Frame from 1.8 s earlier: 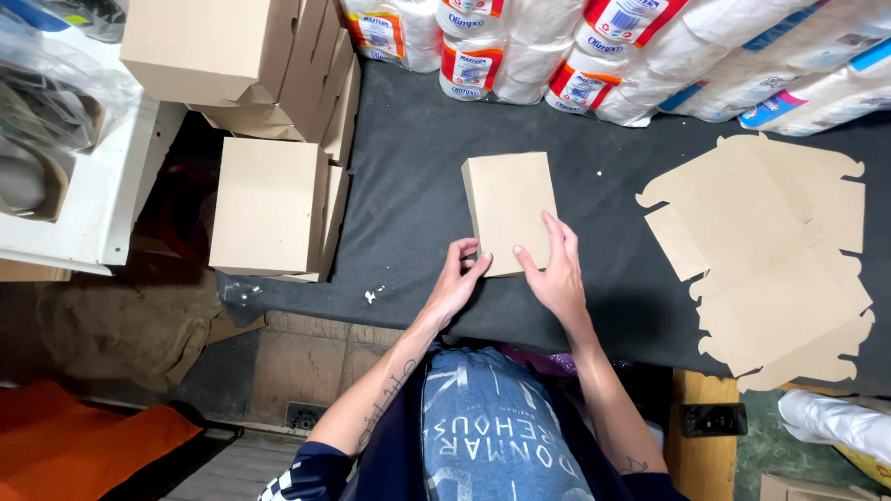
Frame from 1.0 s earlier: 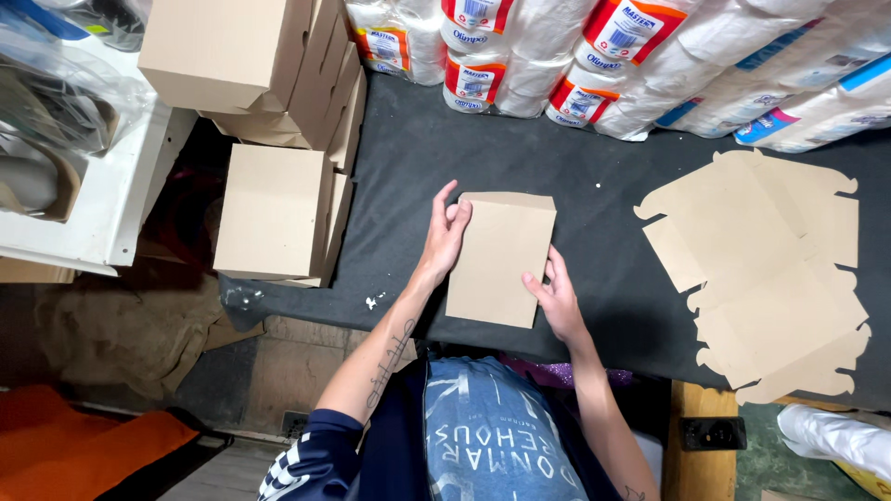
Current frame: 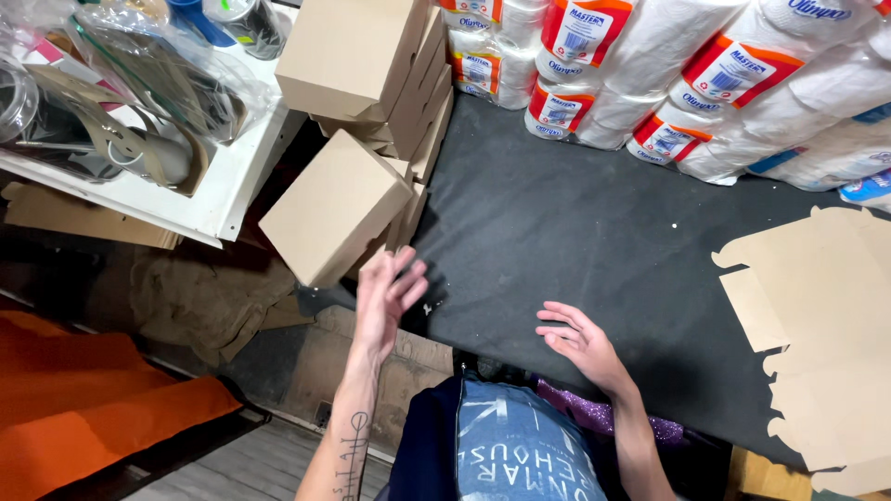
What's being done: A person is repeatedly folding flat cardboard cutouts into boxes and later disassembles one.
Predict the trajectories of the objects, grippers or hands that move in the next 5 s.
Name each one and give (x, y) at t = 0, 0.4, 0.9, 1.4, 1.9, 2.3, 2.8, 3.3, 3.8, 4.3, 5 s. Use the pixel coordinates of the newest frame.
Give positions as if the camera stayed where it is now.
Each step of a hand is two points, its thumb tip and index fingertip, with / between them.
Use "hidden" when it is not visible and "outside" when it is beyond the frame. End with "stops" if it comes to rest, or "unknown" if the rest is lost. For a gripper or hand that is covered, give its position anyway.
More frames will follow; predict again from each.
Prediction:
cardboard box cutout: (824, 334) (824, 334) (824, 334) (868, 337) (609, 219) (567, 269) (570, 258) (586, 253) (592, 261) stops
left hand: (387, 257)/(392, 252) (389, 262)/(368, 243) (512, 356)/(516, 360) (517, 354)/(515, 354) (558, 304)/(510, 247) (539, 330)/(540, 328) (583, 342)/(570, 331) (615, 350)/(606, 350) (533, 334)/(560, 301) (548, 303)/(541, 307) (545, 305)/(547, 307)
right hand: (547, 339)/(547, 304) (608, 332)/(617, 315) (831, 449)/(871, 487) outside (688, 381)/(695, 387) (690, 342)/(676, 348) (602, 394)/(605, 388) (632, 372)/(641, 377) (647, 381)/(653, 388) (578, 337)/(580, 337) (562, 314)/(567, 286)

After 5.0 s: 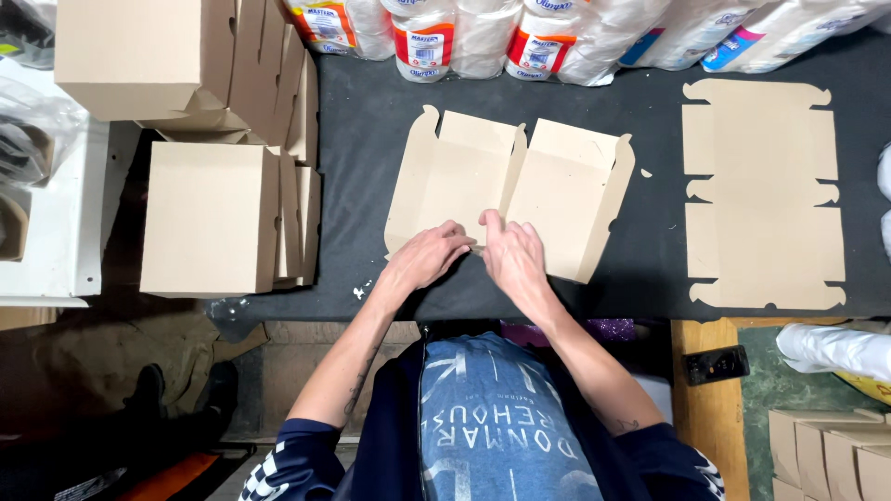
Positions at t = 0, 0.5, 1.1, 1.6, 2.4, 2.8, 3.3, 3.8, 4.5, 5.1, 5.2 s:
cardboard box cutout: (510, 195) (525, 195) (533, 192) (536, 202) (474, 178) (476, 179) (477, 181) (475, 182) (477, 183) stops
left hand: (468, 249)/(471, 250) (407, 279)/(426, 244) (444, 247)/(443, 243) (425, 256)/(445, 228) (501, 308)/(494, 278) (472, 281)/(473, 258) (508, 254)/(503, 258) (514, 257)/(509, 264) (467, 252)/(468, 242) (467, 251)/(483, 239) (470, 256)/(491, 242)
right hand: (488, 252)/(484, 223) (478, 261)/(487, 262) (474, 251)/(483, 264) (474, 268)/(478, 275) (506, 290)/(488, 265) (528, 297)/(533, 293) (539, 276)/(548, 280) (539, 278)/(548, 281) (525, 268)/(529, 269) (524, 267)/(523, 266) (524, 264)/(523, 263)

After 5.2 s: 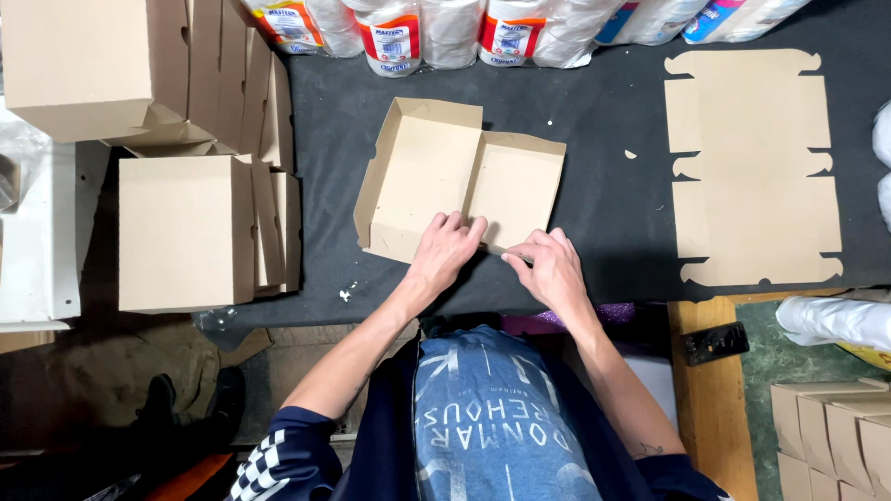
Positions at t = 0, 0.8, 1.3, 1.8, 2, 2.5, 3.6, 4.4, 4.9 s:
cardboard box cutout: (462, 181) (481, 197) (458, 189) (460, 187) (460, 188) (440, 193) (433, 193) (135, 256) hidden
left hand: (454, 253)/(473, 237) (380, 286)/(395, 263) (386, 260)/(383, 258) (405, 256)/(403, 257) (409, 264)/(398, 245) (400, 253)/(393, 221) (415, 254)/(391, 230) (203, 312)/(215, 305) (364, 288)/(375, 291)
right hand: (509, 258)/(507, 257) (454, 301)/(442, 267) (452, 262)/(434, 258) (455, 263)/(434, 255) (440, 265)/(421, 251) (455, 245)/(455, 208) (431, 220)/(467, 174) (516, 245)/(514, 227) (723, 262)/(778, 290)

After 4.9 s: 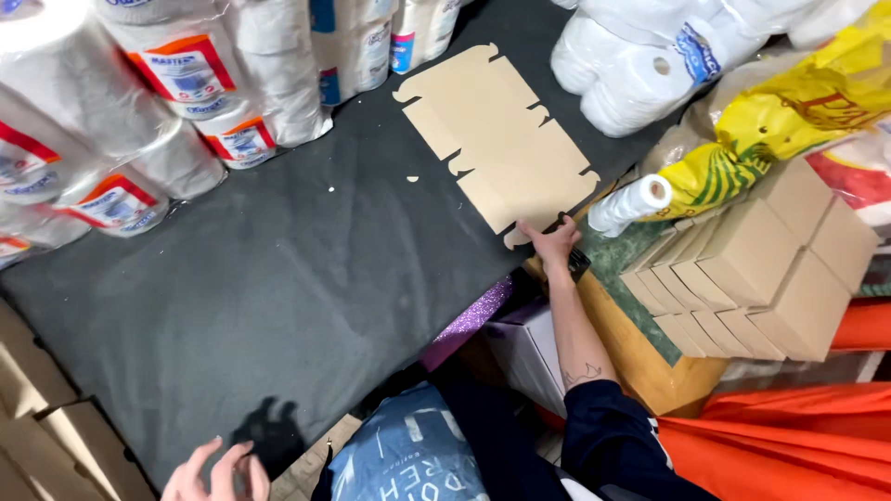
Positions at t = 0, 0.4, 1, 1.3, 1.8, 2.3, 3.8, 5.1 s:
cardboard box cutout: (497, 142) (497, 144) (511, 129) (345, 213) (267, 324) (264, 315) (311, 287) (311, 274)
left hand: (231, 454)/(245, 448) (302, 413)/(307, 405) (303, 408)/(302, 403) (293, 394)/(207, 401) (337, 377)/(335, 366) (354, 343)/(351, 352) (306, 360)/(307, 362) (268, 389)/(267, 387)
right hand: (520, 221)/(567, 217) (523, 217)/(565, 220) (514, 166)/(539, 153) (391, 354)/(367, 350) (398, 290)/(383, 304) (391, 338)/(386, 333) (346, 342)/(343, 339) (295, 367)/(295, 368)

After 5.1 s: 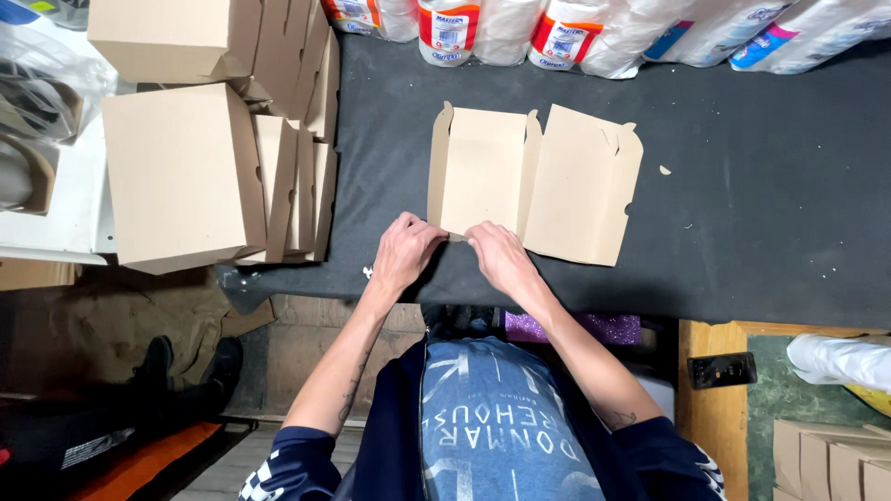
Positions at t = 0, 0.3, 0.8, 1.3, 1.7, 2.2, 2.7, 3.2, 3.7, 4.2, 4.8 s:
cardboard box cutout: (532, 182) (532, 182) (536, 183) (514, 180) (479, 165) (487, 170) (492, 165) (488, 166) (488, 153) stops
left hand: (440, 239)/(441, 238) (436, 241)/(440, 239) (453, 245)/(453, 238) (416, 245)/(423, 240) (500, 290)/(493, 271) (490, 250)/(480, 239) (521, 240)/(511, 244) (511, 242)/(510, 239) (467, 241)/(474, 219) (462, 223)/(468, 220) (482, 222)/(484, 219)
right hand: (470, 240)/(466, 242) (469, 238)/(466, 239) (465, 244)/(462, 233) (531, 262)/(518, 269) (505, 282)/(490, 251) (541, 280)/(539, 273) (547, 262)/(556, 264) (534, 252)/(539, 254) (523, 246)/(529, 249) (512, 241)/(515, 228) (503, 239)/(503, 238)

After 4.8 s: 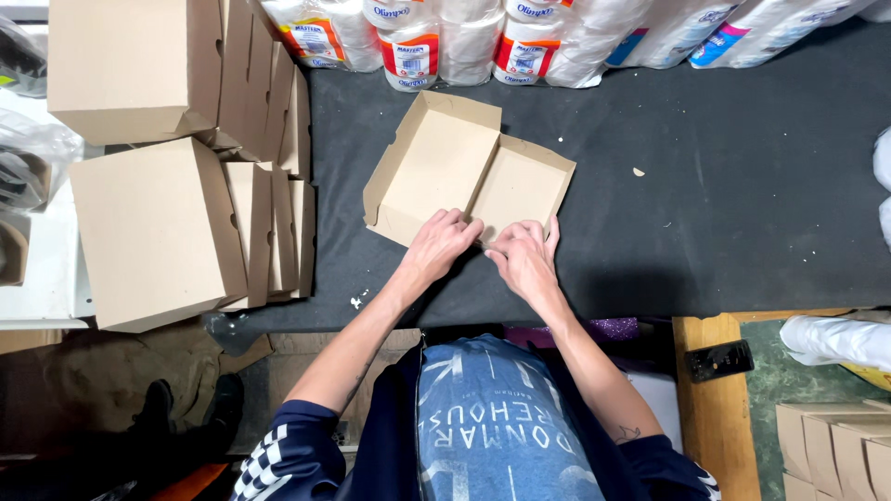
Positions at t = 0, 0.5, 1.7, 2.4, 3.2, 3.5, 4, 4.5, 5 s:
cardboard box cutout: (471, 173) (470, 175) (508, 193) (513, 194) (520, 195) (507, 191) (495, 191) (508, 194) (485, 199)
left hand: (466, 240)/(468, 238) (482, 247)/(479, 234) (424, 249)/(423, 248) (432, 249)/(435, 249) (444, 245)/(432, 226) (464, 244)/(450, 210) (488, 254)/(476, 211) (508, 269)/(493, 218) (487, 274)/(505, 243)
right hand: (489, 255)/(489, 254) (492, 254)/(492, 252) (468, 249)/(458, 246) (471, 246)/(460, 244) (589, 224)/(613, 203) (523, 245)/(556, 194) (499, 232)/(516, 184) (517, 242)/(540, 189) (509, 241)/(541, 207)

